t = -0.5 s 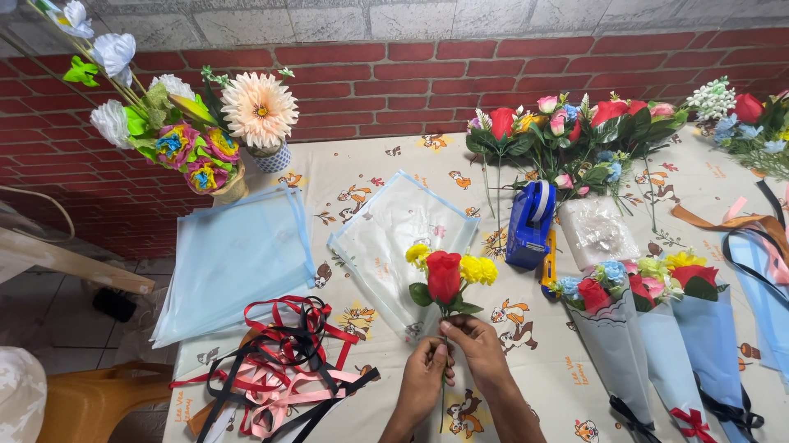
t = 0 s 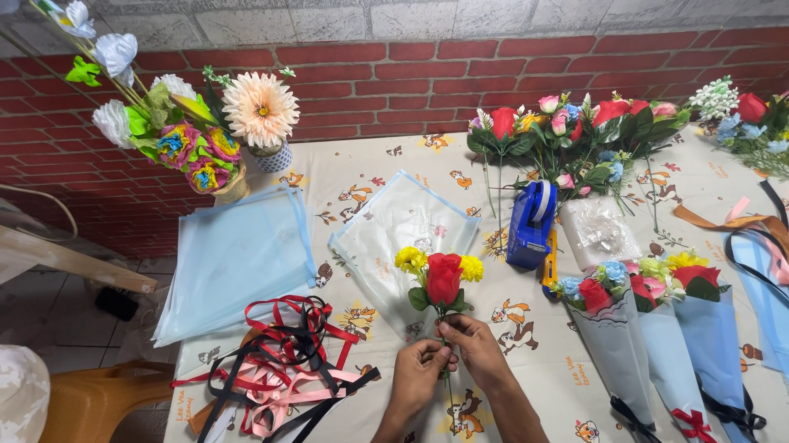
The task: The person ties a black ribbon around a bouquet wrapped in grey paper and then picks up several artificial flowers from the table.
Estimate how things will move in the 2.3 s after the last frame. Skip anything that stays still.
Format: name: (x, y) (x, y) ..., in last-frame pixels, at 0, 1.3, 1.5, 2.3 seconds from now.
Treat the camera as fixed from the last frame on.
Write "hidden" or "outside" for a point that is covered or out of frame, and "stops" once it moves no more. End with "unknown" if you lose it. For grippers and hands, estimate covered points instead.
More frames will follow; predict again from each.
red rose and yellow flower bunch: (443, 290) (431, 277) (436, 280) (437, 271)

